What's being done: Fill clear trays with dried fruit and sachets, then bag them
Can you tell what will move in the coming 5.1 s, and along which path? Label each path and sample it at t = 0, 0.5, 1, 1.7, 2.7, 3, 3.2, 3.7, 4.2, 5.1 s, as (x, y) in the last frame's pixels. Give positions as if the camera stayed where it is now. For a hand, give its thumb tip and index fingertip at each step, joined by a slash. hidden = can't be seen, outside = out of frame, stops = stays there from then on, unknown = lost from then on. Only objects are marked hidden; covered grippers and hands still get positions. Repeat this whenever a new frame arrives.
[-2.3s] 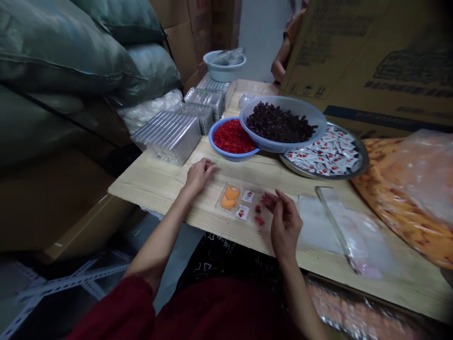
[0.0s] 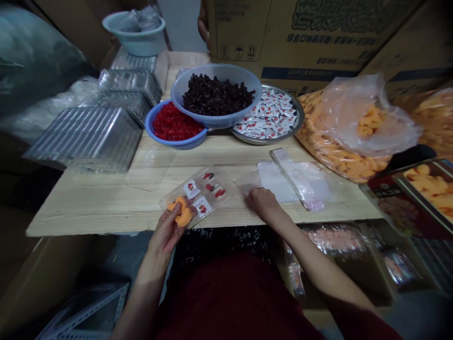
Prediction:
clear compartment tray with snacks: (197, 197) (217, 198) (223, 207) (223, 221) (224, 214) (233, 211) (244, 205) (255, 192) (274, 183) (249, 191)
clear plastic bag: (249, 185) (254, 187) (251, 188) (242, 200) (244, 197) (247, 199) (246, 200) (255, 191) (272, 183) (248, 190)
bundle of clear bags: (297, 179) (297, 179) (297, 179) (297, 179) (297, 179) (297, 179) (297, 179) (297, 179) (305, 176) (314, 183)
left hand: (183, 206)/(184, 201) (207, 201)/(207, 198) (213, 213)/(211, 208) (215, 223)/(213, 217) (216, 217)/(214, 212) (225, 214)/(224, 210) (232, 212)/(233, 209) (233, 199)/(238, 198) (253, 180)/(252, 184) (226, 192)/(233, 189)
right hand: (251, 196)/(251, 201) (249, 193)/(252, 199) (257, 195)/(254, 198) (252, 198)/(248, 202) (254, 203)/(251, 206) (250, 207)/(247, 211) (239, 210)/(237, 214) (240, 202)/(239, 204) (302, 182)/(313, 171) (230, 219)/(233, 192)

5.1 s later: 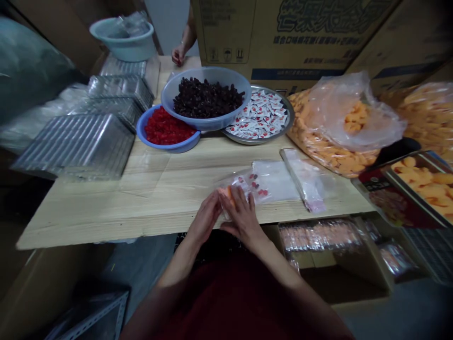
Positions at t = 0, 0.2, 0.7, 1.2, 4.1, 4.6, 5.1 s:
clear compartment tray with snacks: (243, 192) (238, 190) (227, 196) (239, 205) hidden hidden hidden
clear plastic bag: (241, 191) (237, 189) (227, 195) (239, 204) hidden hidden hidden
left hand: (219, 193)/(227, 191) (220, 207)/(228, 197) (222, 209)/(226, 199) (230, 194)/(230, 184) (144, 191)/(136, 182) (61, 163)/(62, 171) (61, 174)/(62, 176)
right hand: (225, 220)/(227, 193) (232, 216)/(228, 200) (237, 218)/(230, 199) (258, 211)/(252, 207) unknown

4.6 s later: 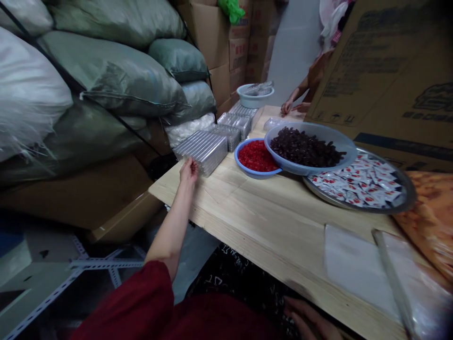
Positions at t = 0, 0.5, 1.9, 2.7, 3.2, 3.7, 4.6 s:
clear compartment tray: hidden (191, 168) (266, 225) stops
red and dark dried fruit pieces: hidden hidden hidden (274, 131) (299, 136) (289, 222) (289, 222)
left hand: (194, 155)/(192, 160) (191, 161)/(190, 162) (254, 161)/(254, 160) (279, 137)/(278, 134) (305, 145)/(305, 143) (297, 207)/(297, 207) (258, 147)/(257, 148)

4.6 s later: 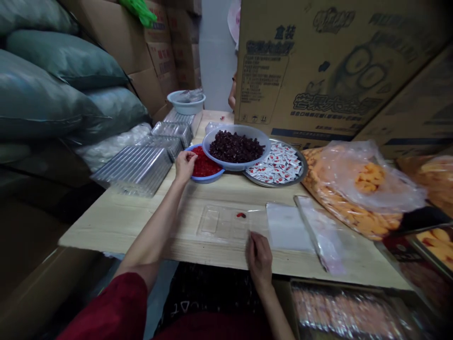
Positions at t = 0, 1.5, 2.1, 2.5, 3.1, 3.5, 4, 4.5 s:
red and dark dried fruit pieces: (196, 156) (243, 225) (241, 222) stops
red dried fruit piece: hidden hidden (205, 167) (205, 147) (200, 165) (241, 236) (243, 236) (240, 231)
left hand: (197, 155)/(197, 156) (242, 223)/(245, 225) (205, 165)/(202, 166) (205, 145)/(204, 147) (206, 168)/(205, 169) (245, 233)/(247, 232) (246, 231)/(244, 232) (231, 221)/(233, 222)
right hand: (253, 243)/(249, 233) (255, 242)/(250, 232) (263, 232)/(258, 224) (266, 217)/(261, 210) (272, 245)/(265, 241) (261, 238)/(253, 233) (283, 173)/(279, 169) (281, 172)/(280, 173)

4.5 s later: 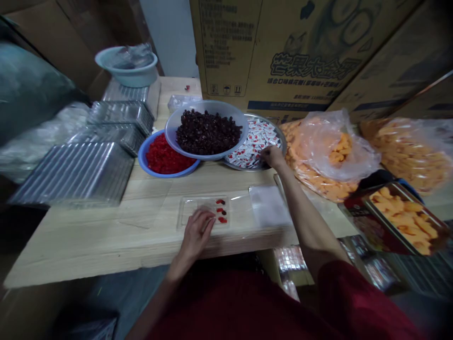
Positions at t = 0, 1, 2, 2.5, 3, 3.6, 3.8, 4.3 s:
white and red sachet: hidden (218, 216) (212, 225) stops
orange mango-shaped piece: hidden hidden hidden hidden hidden (347, 153) (349, 152) (247, 191)
left hand: (214, 220)/(216, 220) (205, 202)/(208, 203) (207, 224)/(209, 218) (157, 215)/(154, 206) (178, 221)/(180, 214) (187, 213)/(190, 208) (183, 214)/(185, 208) (222, 203)/(225, 202)
right hand: (260, 155)/(259, 156) (217, 219)/(215, 209) (224, 216)/(220, 215) (345, 156)/(343, 154) unknown

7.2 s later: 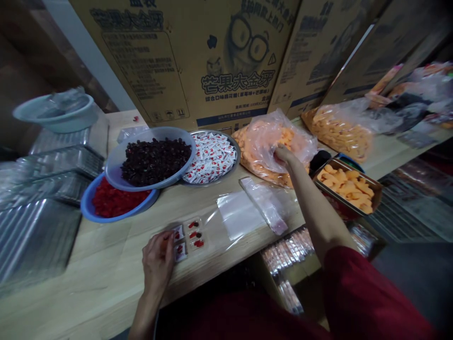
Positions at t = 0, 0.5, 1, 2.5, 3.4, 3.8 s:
clear compartment tray: (178, 243) (178, 243) (176, 247) (162, 258) (166, 256) (158, 261)
clear plastic lid: hidden hidden hidden hidden (112, 265) (143, 245)
orange mango-shaped piece: hidden (222, 201) (152, 264) hidden (150, 264) (150, 264)
left hand: (174, 237)/(174, 234) (179, 235)/(177, 223) (149, 262)/(148, 258) (151, 254)/(155, 238) (114, 262)/(116, 266) (121, 297)/(131, 302)
right hand: (267, 146)/(274, 149) (223, 210)/(224, 204) (179, 227)/(182, 228) (156, 236)/(153, 237) (194, 249)/(192, 244) (170, 263)/(173, 243)

